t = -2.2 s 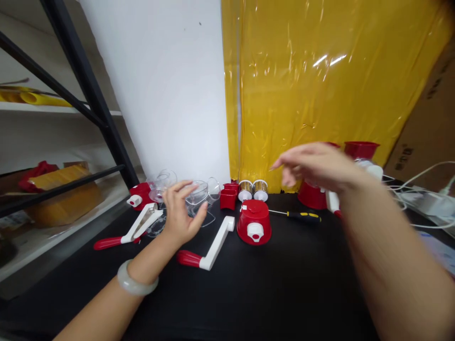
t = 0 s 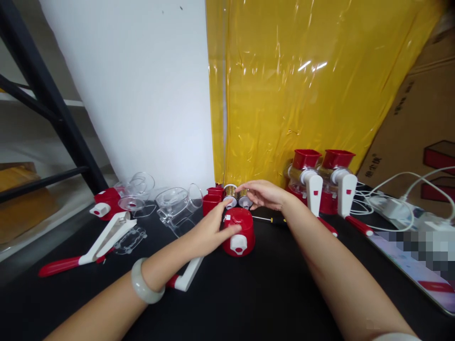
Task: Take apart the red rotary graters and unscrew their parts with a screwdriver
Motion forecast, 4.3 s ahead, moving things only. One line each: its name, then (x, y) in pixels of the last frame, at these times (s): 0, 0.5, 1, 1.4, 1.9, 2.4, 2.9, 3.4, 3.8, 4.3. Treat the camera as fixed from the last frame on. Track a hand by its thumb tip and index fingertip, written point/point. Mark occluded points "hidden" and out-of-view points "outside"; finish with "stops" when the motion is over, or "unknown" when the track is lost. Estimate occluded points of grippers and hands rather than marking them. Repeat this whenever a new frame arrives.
red grater base: (238, 232) (239, 232) (143, 231) (68, 231) (77, 230) (75, 233) stops
clear plastic grater housing: (178, 207) (178, 207) (178, 207) (178, 207) (178, 207) (179, 209) (183, 213) (203, 185) (246, 206) (249, 204)
black and yellow screwdriver: (274, 221) (274, 221) (274, 221) (274, 221) (274, 221) (274, 221) (278, 224) (285, 209) (295, 198) (306, 192)
left hand: (236, 224)/(235, 203) (245, 245)/(233, 201) unknown
right hand: (242, 187)/(235, 192) (240, 188)/(237, 191) (236, 192)/(233, 194) (240, 196)/(234, 195) (245, 196)/(241, 196) (279, 214)/(278, 210) (288, 229)/(282, 218) (295, 220)/(290, 215) (293, 206)/(295, 198) (298, 198)/(301, 191)

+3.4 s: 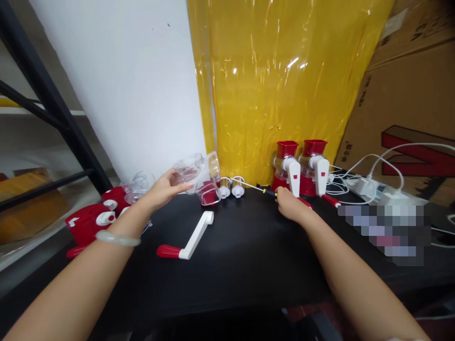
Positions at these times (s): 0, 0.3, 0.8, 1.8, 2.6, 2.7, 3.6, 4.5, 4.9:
clear plastic grater housing: (196, 174) (234, 190) stops
black and yellow screwdriver: (267, 191) (273, 181) (279, 174) (257, 195) (250, 209) (249, 209) (251, 206) (246, 205) (247, 206)
white crank with red grip: (193, 240) (193, 240) (193, 240) (181, 212) (182, 212) (182, 212) (186, 219) (186, 228) (185, 227)
left hand: (197, 186)/(196, 173) (228, 199)/(227, 182) (233, 197)/(231, 183) (192, 201)/(189, 194) (190, 207)/(186, 191) (191, 207)/(187, 191) (197, 210)/(194, 198) (199, 214)/(197, 207) (198, 213)/(196, 206)
right hand: (278, 202)/(274, 198) (276, 190)/(277, 183) (278, 181)/(281, 176) (261, 203)/(259, 197) (257, 215)/(252, 207) (257, 215)/(252, 206) (268, 190)/(262, 206) (262, 196)/(260, 197) (259, 200)/(262, 205)

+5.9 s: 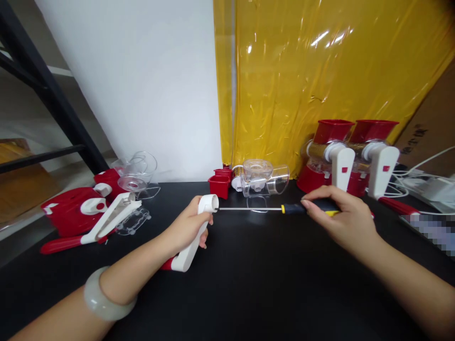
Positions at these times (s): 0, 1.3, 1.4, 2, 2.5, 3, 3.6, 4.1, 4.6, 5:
right hand: (304, 202)/(307, 201) (296, 194)/(298, 210) (297, 196)/(297, 205) (308, 187)/(305, 203) (305, 200)/(307, 190) (310, 192)/(311, 185) (307, 190)/(312, 188) (306, 189)/(309, 195) (314, 184)/(308, 198) (314, 186)/(311, 190)

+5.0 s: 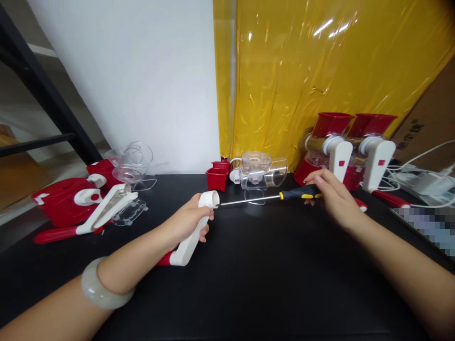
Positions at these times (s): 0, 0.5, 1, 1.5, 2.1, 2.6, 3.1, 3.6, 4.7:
right hand: (310, 178)/(307, 183) (312, 185)/(311, 181) (311, 187)/(311, 180) (306, 189)/(308, 179) (318, 176)/(308, 180) (305, 190)/(304, 180) (301, 192)/(302, 183) (304, 197)/(306, 179) (317, 173)/(298, 187)

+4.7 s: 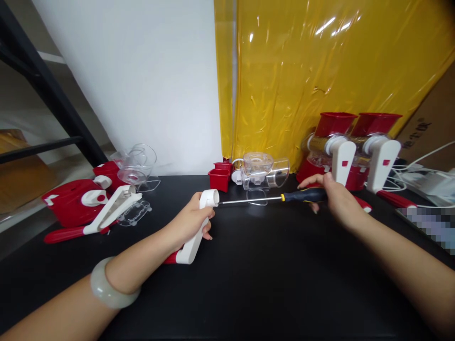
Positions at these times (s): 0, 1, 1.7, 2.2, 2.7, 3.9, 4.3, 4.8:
right hand: (319, 173)/(301, 188) (307, 179)/(306, 187) (315, 181)/(307, 183) (315, 175)/(307, 186) (312, 177)/(311, 179) (319, 173)/(309, 182) (315, 191)/(314, 174) (312, 188)/(312, 180)

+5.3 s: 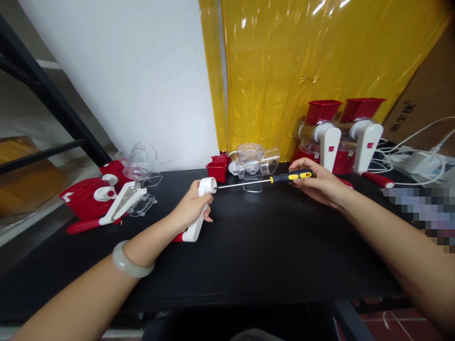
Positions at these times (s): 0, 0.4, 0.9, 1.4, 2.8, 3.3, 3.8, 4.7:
black and yellow screwdriver: (277, 178) (279, 178) (280, 178) (282, 181) (287, 171) (281, 177) stops
white crank with red grip: (198, 213) (198, 212) (199, 213) (199, 209) (200, 187) (198, 187) (195, 184) (192, 184)
small metal screw: hidden hidden hidden (219, 201) (221, 216) stops
left hand: (214, 200)/(210, 186) (213, 198)/(210, 185) (212, 200)/(211, 185) (224, 206)/(214, 183) (208, 180)/(201, 163) (206, 184)/(194, 166) (207, 185)/(189, 165) (206, 185)/(186, 167)
right hand: (294, 181)/(293, 169) (294, 176)/(294, 170) (296, 174)/(297, 168) (295, 176)/(297, 171) (307, 165)/(307, 164) (301, 171)/(303, 168) stops

